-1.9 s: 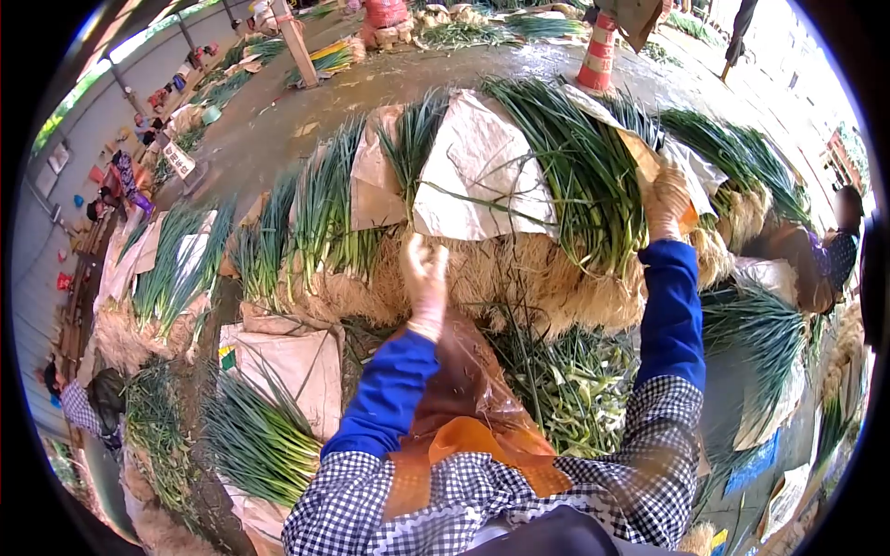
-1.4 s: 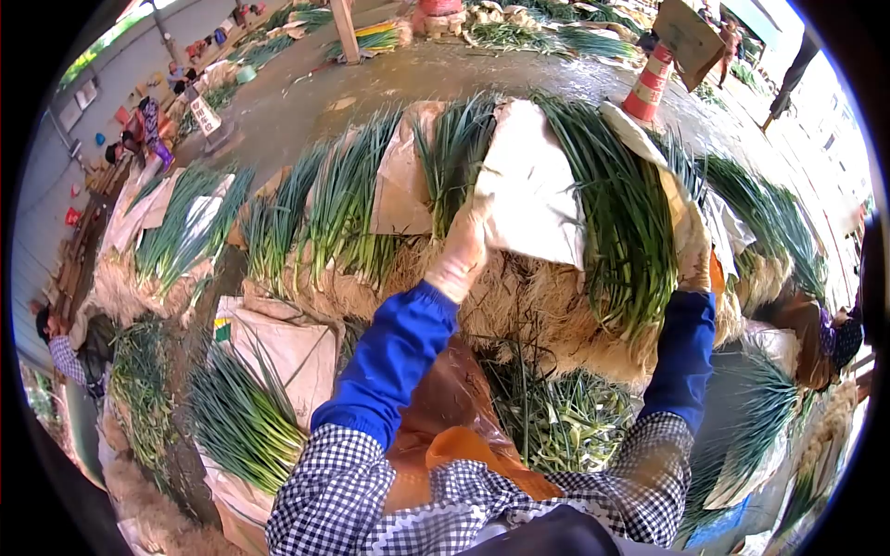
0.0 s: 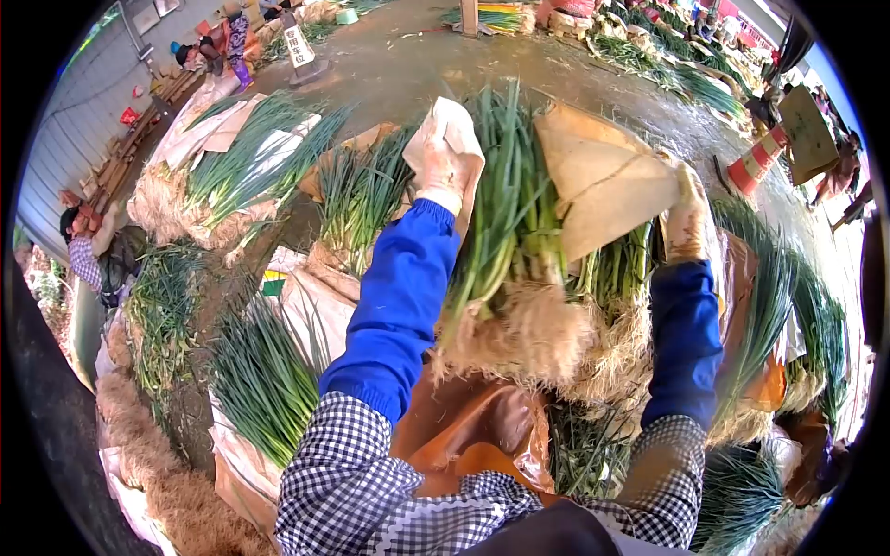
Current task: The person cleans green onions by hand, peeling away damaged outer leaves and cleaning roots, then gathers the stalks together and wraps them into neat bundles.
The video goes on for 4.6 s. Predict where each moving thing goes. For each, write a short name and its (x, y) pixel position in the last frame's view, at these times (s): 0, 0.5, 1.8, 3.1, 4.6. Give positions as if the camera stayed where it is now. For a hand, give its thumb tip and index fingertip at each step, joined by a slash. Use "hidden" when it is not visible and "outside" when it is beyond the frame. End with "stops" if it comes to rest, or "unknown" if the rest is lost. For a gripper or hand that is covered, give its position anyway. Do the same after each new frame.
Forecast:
beige woven sack: (598, 178) (601, 198) (617, 206) stops
large bundle of green onions: (512, 229) (499, 255) stops
handful of green onions: hidden hidden (563, 367) (564, 357) (500, 298)
left hand: (435, 115)/(444, 113) (423, 214)/(428, 202) (527, 446)/(528, 465) (543, 454)/(549, 449) (499, 374)/(509, 361)
right hand: (687, 170)/(670, 168) (621, 279)/(623, 273) (566, 384)/(551, 370) (575, 462)/(562, 470) (546, 280)/(557, 283)

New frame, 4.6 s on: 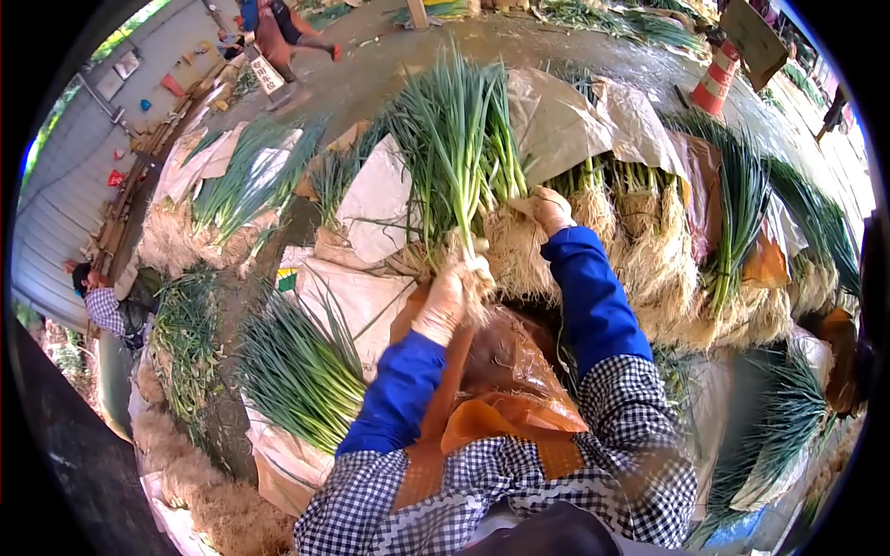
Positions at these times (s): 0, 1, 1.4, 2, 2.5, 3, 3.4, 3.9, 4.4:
handful of green onions: (460, 195) (481, 224) (467, 207) (504, 243) (498, 246) (494, 244) (499, 253) stops
left hand: (476, 258)/(483, 248) (509, 302)/(511, 297) (484, 279)/(489, 272) (527, 325)/(527, 318) (511, 325)/(513, 312) (494, 325)/(504, 315) (507, 340)/(518, 331) (506, 343)/(513, 335) (491, 336)/(506, 332)
right hand: (514, 198)/(525, 200) (534, 339)/(541, 341) (525, 191)/(532, 197) (529, 285)/(530, 290) (571, 334)/(572, 324) (565, 367)/(573, 364) (526, 265)/(506, 262) (533, 282)/(513, 292) (505, 310)/(496, 315)

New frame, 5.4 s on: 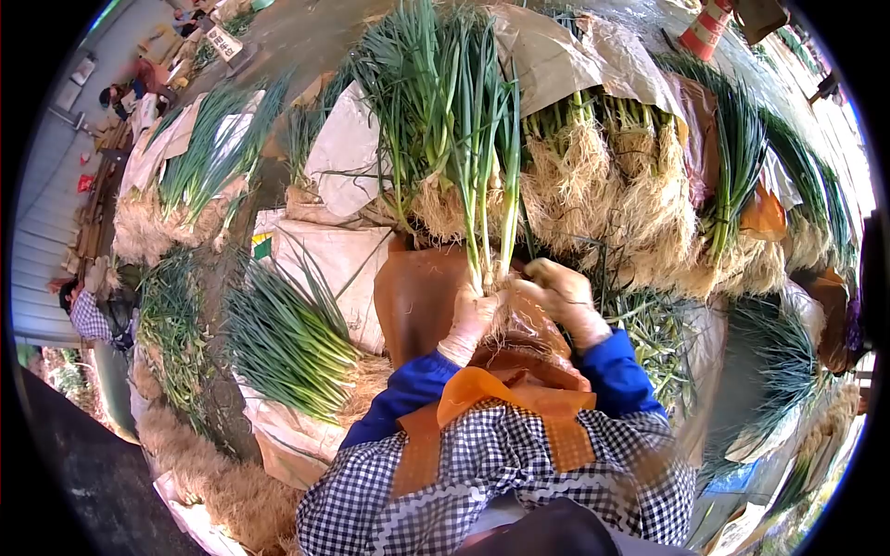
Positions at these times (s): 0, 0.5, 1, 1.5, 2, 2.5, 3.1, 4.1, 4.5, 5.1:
handful of green onions: (485, 188) (485, 188) (499, 196) (489, 180) (418, 146) (449, 214) (422, 220) (408, 214) (438, 220) (444, 231)
left hand: (502, 292)/(498, 265) (504, 290)/(498, 269) (501, 297)/(503, 278) (495, 287)/(503, 271) (396, 222)/(436, 176) (511, 286)/(508, 267) (485, 271)/(484, 262) (467, 253)/(471, 236) (504, 266)/(509, 253) (505, 290)/(508, 277)
right hand: (523, 284)/(537, 278) (537, 314)/(549, 304) (535, 367)/(539, 364) (544, 252)/(533, 257) (495, 170)/(510, 171) (519, 246)/(519, 247) (553, 286)/(567, 287) (484, 138)/(490, 140) (524, 219)/(520, 222) (576, 284)/(586, 279)

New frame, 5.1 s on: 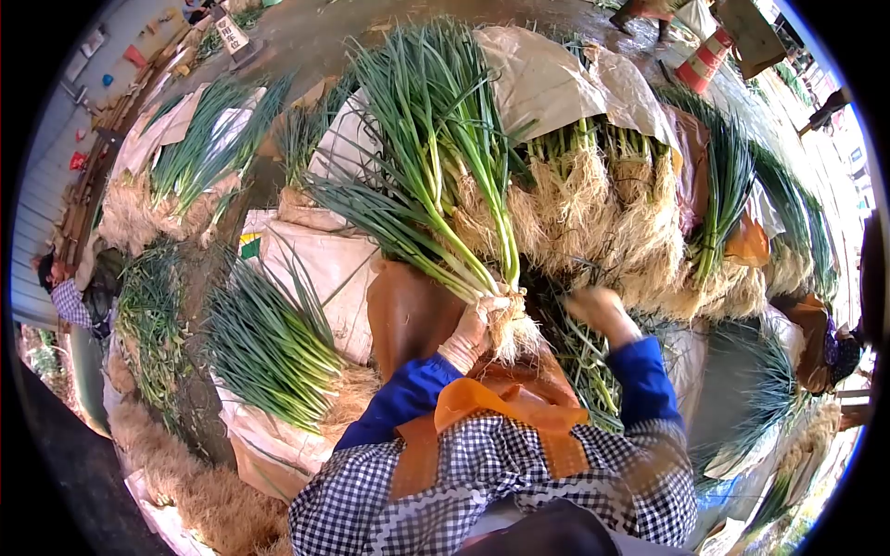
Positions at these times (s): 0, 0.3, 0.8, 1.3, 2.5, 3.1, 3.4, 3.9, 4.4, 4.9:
handful of green onions: (448, 243) (442, 252) (449, 245) (443, 249) (448, 244) (447, 252) (430, 253) (403, 248) (400, 225) (442, 245)
single green onion: hidden hidden hidden hidden hidden hidden (531, 210) (555, 187) hidden hidden
left hand: (504, 304)/(507, 292) (502, 304)/(508, 293) (509, 300)/(513, 288) (510, 300)/(511, 286) (488, 297)/(501, 288) (498, 321)/(513, 308) (497, 315)/(510, 298) (473, 309)/(482, 294) (445, 273)/(463, 260) (504, 304)/(512, 299)
right hand: (569, 303)/(578, 299) (516, 214)/(517, 220) (577, 322)/(587, 321) (511, 265)/(522, 273) (531, 261)/(519, 259) (542, 296)/(532, 292) (524, 277)/(516, 279) (569, 241)/(555, 246) (505, 178)/(507, 176) (509, 245)/(515, 251)

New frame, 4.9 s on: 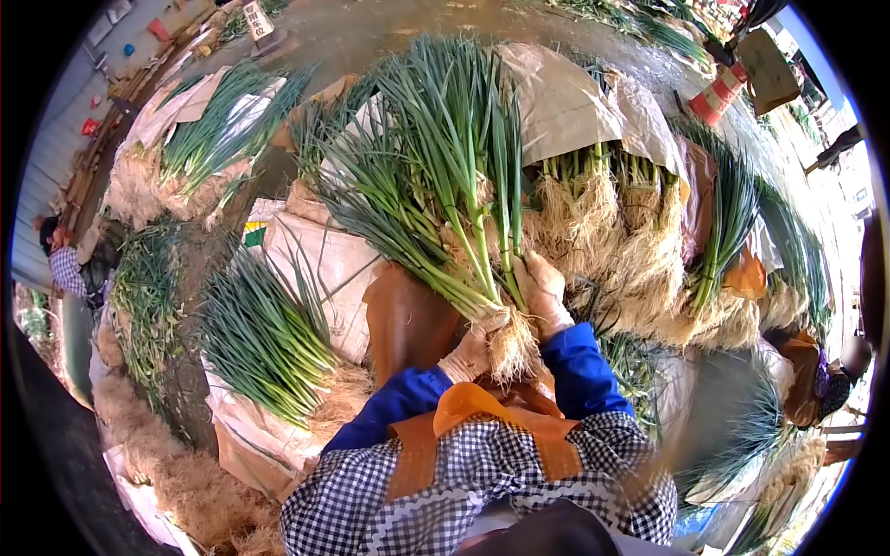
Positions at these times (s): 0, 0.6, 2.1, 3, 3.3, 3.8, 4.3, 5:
left hand: (508, 315)/(516, 312) (512, 318)/(522, 310) (504, 321)/(507, 309) (499, 312)/(516, 301) (490, 310)/(503, 295) (492, 313)/(504, 298) (486, 319)/(496, 297) (474, 324)/(484, 303)
right hand: (517, 259)/(522, 265) (543, 289)/(557, 277) (591, 329)/(588, 343) (590, 341)/(599, 333) (518, 318)/(535, 322) (532, 313)/(533, 306) (511, 295)/(505, 286) (496, 266)/(486, 257)

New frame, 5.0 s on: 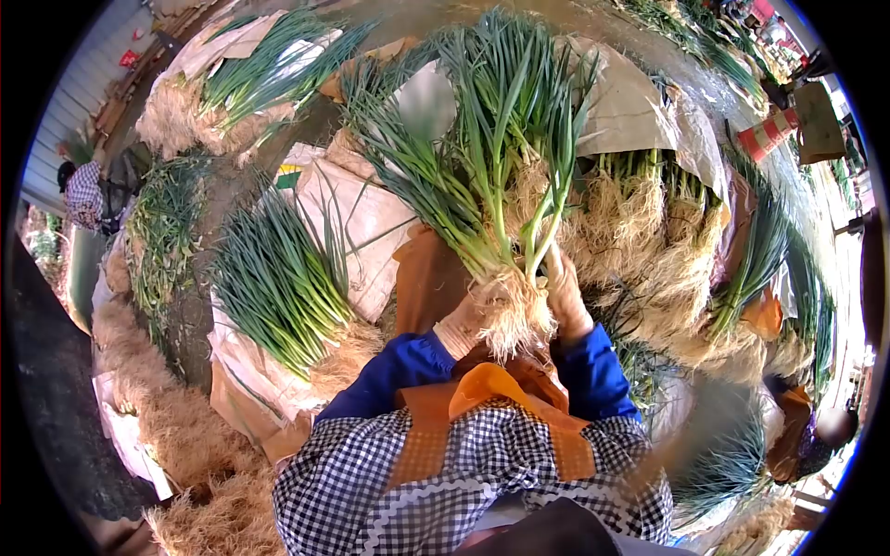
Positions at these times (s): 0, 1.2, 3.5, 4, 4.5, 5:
handful of green onions: (484, 222) (152, 227) (291, 266) stops
small bunch of green onions: hidden (421, 157) (433, 142) (495, 117) stops
green onion stalks with roots: hidden hidden hidden (577, 161) (591, 182) (570, 218)
left hand: (511, 300)/(523, 281) (156, 263)/(167, 234) (453, 163)/(450, 148) (563, 129)/(553, 109) (569, 250)/(574, 244) (569, 289)/(570, 279)
right hand: (542, 246)/(532, 236) (400, 216)/(397, 217) (476, 176)/(464, 172) (620, 184)/(607, 188) (601, 211)/(596, 210) (575, 242)/(578, 255)

